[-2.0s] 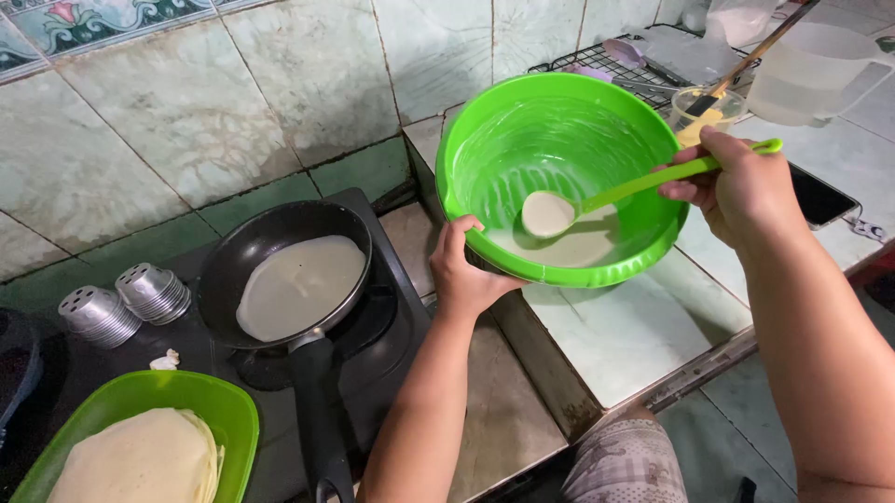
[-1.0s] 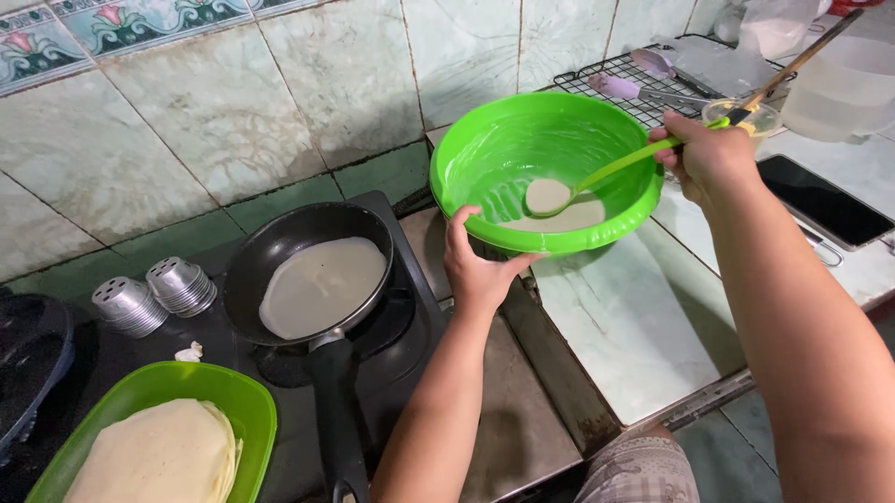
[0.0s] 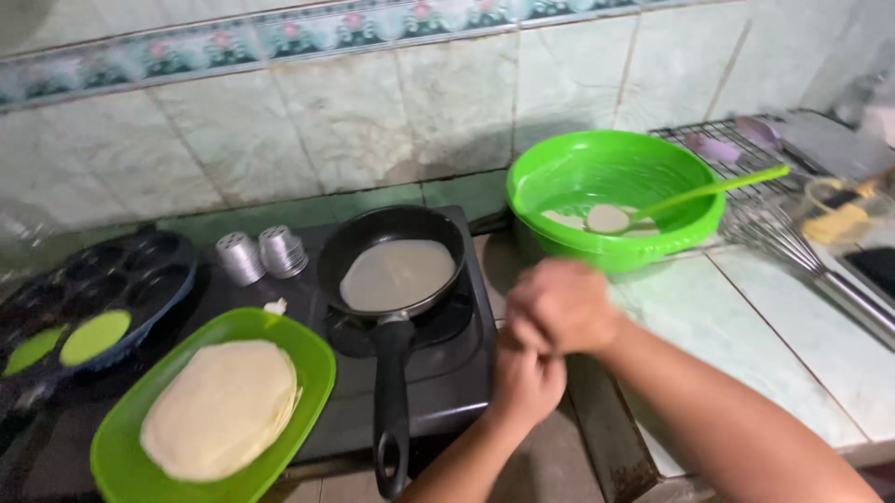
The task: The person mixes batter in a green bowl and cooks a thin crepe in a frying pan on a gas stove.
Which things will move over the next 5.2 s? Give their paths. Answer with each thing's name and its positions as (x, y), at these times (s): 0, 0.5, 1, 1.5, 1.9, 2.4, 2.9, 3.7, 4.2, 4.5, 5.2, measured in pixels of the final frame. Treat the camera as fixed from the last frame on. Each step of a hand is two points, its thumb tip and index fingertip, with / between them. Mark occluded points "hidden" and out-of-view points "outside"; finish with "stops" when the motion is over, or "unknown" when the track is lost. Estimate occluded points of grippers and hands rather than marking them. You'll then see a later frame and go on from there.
left hand: (555, 348)/(542, 322) (303, 460)/(308, 461) (260, 211)/(258, 208) (297, 235)/(287, 238) (302, 241)/(293, 241) (302, 243)/(304, 249) (307, 244)/(310, 251) (305, 256)/(312, 251) (314, 243)/(313, 255) (303, 255)/(297, 258) (290, 269)/(274, 274)
right hand: (517, 312)/(518, 299) (477, 337)/(490, 335) (481, 320)/(490, 319) (483, 318)/(477, 309) (483, 323)/(470, 317) (497, 324)/(478, 312) (507, 321)/(492, 311) (499, 319)/(486, 306) (497, 308)/(484, 294) (502, 302)/(489, 290) (504, 298)/(495, 286)

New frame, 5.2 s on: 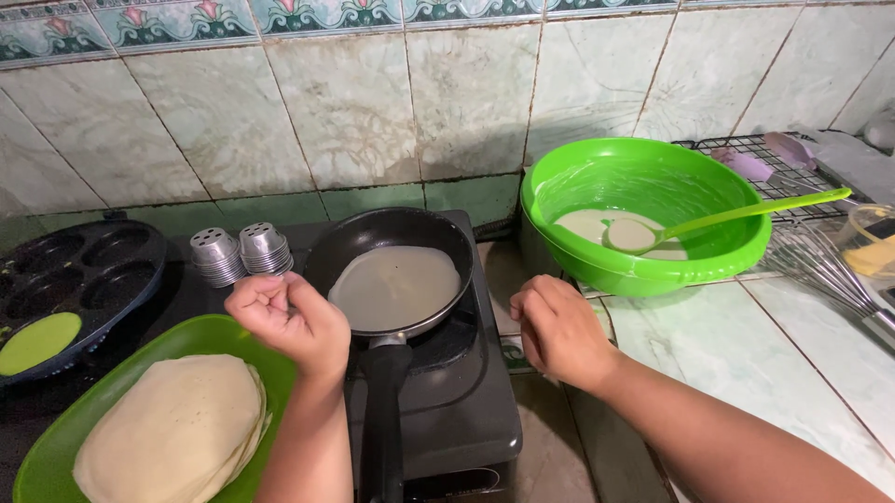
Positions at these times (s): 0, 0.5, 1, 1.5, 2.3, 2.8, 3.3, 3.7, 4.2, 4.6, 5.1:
left hand: (290, 278)/(272, 284) (302, 274)/(273, 284) (269, 283)/(261, 297) (304, 279)/(296, 291) (281, 276)/(293, 291) (232, 374)/(233, 386) unknown
right hand: (528, 322)/(520, 310) (528, 320)/(522, 308) (523, 321)/(520, 306) (522, 316)/(516, 303) (503, 317)/(514, 315) (519, 319)/(502, 305) (548, 305)/(527, 273) (596, 256)/(608, 229) (617, 233)/(626, 216) (610, 232)/(616, 216) (604, 236)/(620, 223)

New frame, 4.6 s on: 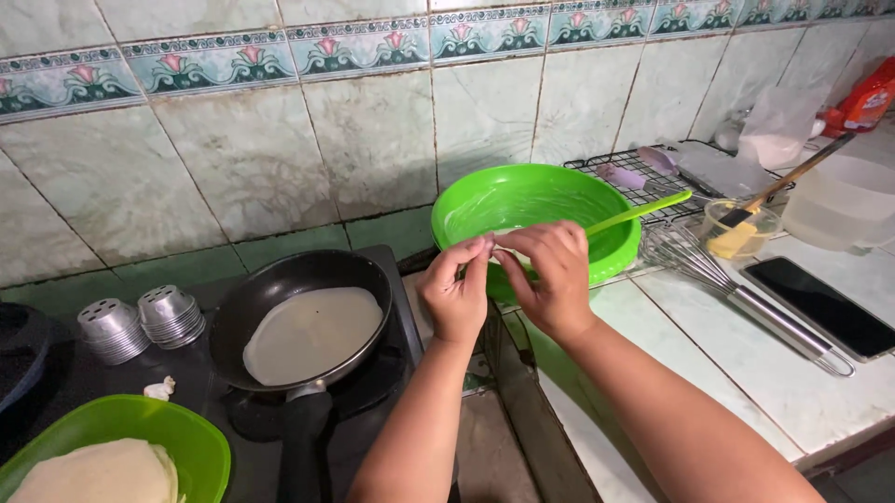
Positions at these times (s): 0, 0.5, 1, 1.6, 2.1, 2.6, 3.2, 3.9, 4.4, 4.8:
left hand: (485, 245)/(477, 246) (491, 249)/(481, 249) (491, 247)/(481, 249) (496, 250)/(487, 251) (491, 243)/(483, 246) (485, 242)/(475, 245) (476, 244)/(475, 234) (475, 270)/(461, 238) (482, 272)/(461, 238) (481, 274)/(464, 236)
right hand: (502, 252)/(503, 238) (497, 257)/(507, 243) (498, 252)/(508, 243) (509, 254)/(511, 244) (519, 251)/(521, 245) (522, 263)/(494, 239) (497, 282)/(471, 247) (484, 280)/(477, 269) (482, 283)/(484, 273) (486, 281)/(487, 271)

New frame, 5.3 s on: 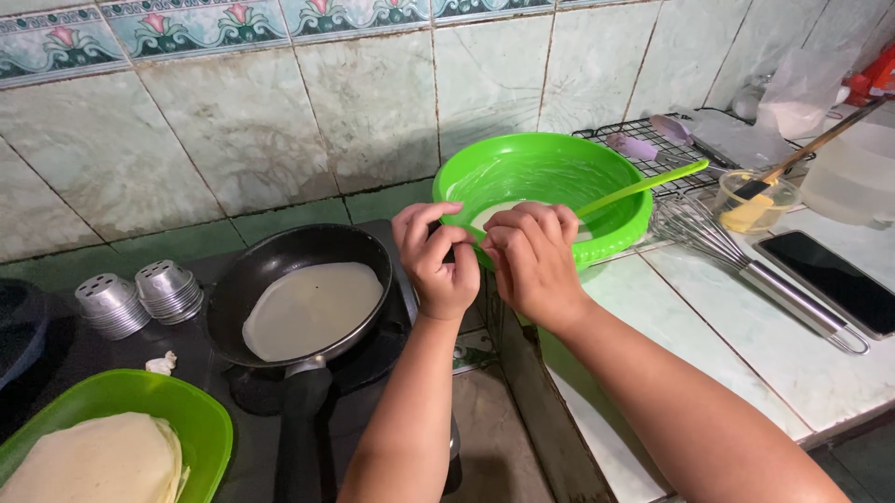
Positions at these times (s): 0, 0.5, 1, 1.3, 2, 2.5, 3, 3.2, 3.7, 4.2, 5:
green mixing bowl: (543, 204) (543, 204) (543, 204) (543, 204) (543, 204) (543, 204) (543, 204) (543, 204) (523, 214) (520, 203) (538, 203)
green plastic ladle: (611, 198) (611, 198) (611, 198) (611, 198) (611, 198) (611, 198) (611, 198) (611, 198) (582, 196) (576, 170) (539, 180)
left hand: (461, 238)/(465, 240) (463, 225)/(464, 229) (472, 228)/(450, 222) (478, 225)/(456, 222) (486, 232)/(460, 220) (483, 229)/(462, 215) (450, 217)/(445, 218) (466, 210)/(419, 204) (458, 236)/(439, 212) (454, 246)/(432, 206) (468, 254)/(442, 199)
right hand: (489, 243)/(492, 235) (484, 248)/(481, 229) (478, 257)/(475, 243) (479, 251)/(485, 239) (490, 244)/(490, 235) (495, 240)/(500, 233) (613, 162)/(640, 150) (700, 149)/(744, 148) (626, 155)/(632, 150) (581, 174)/(580, 163) (538, 202)/(536, 183)

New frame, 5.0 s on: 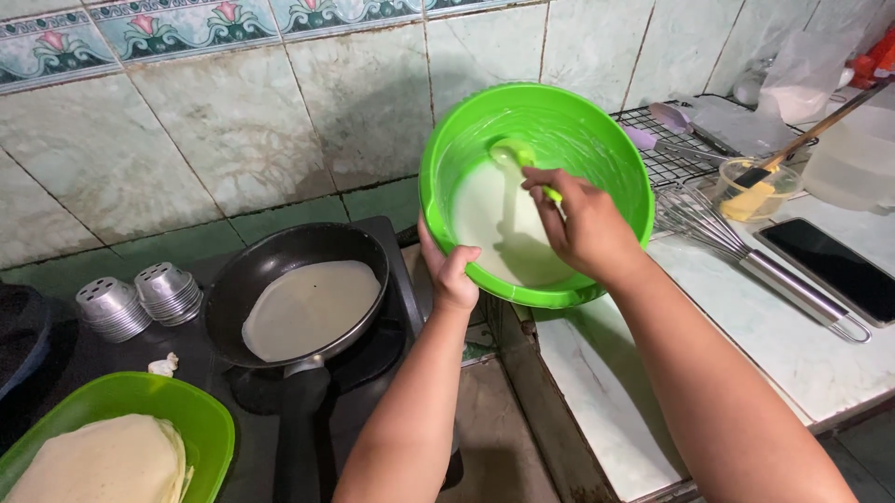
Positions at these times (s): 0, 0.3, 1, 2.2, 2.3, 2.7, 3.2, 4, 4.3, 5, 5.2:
green plastic ladle: (531, 173) (514, 184) (553, 187) (602, 180) (602, 182) (604, 183) (551, 172) (567, 169) (542, 179) (564, 181) (547, 181)
right hand: (537, 194)/(534, 175) (528, 201)/(526, 198) (603, 155)/(596, 162) (600, 153)/(615, 159) (602, 153)/(615, 161) (614, 151)/(611, 163) (543, 187)/(548, 183) (613, 150)/(608, 159) (566, 175)/(554, 177) (611, 156)/(606, 169) (586, 166)/(578, 177)

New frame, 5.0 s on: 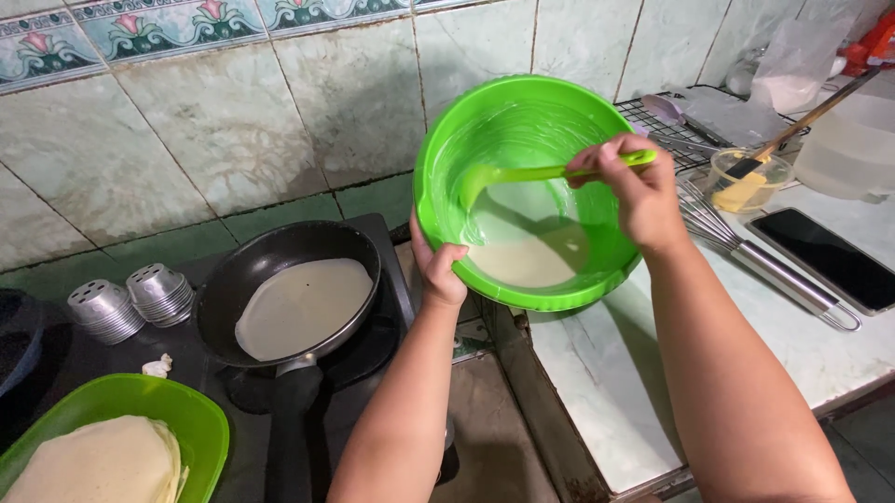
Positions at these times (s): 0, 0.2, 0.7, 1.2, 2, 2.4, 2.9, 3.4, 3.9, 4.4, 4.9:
green plastic ladle: (554, 172) (538, 172) (558, 166) (566, 199) (567, 161) (567, 198) (561, 167) (586, 159) (606, 179) (604, 174) (597, 153)
right hand: (606, 150)/(602, 163) (582, 160)/(574, 171) (610, 142)/(588, 164) (597, 149)/(586, 188) (618, 131)/(594, 166) (601, 148)/(587, 186) (607, 137)/(589, 167) (642, 123)/(615, 157) (671, 114)/(645, 159) (637, 132)/(621, 164) (652, 124)/(619, 154)

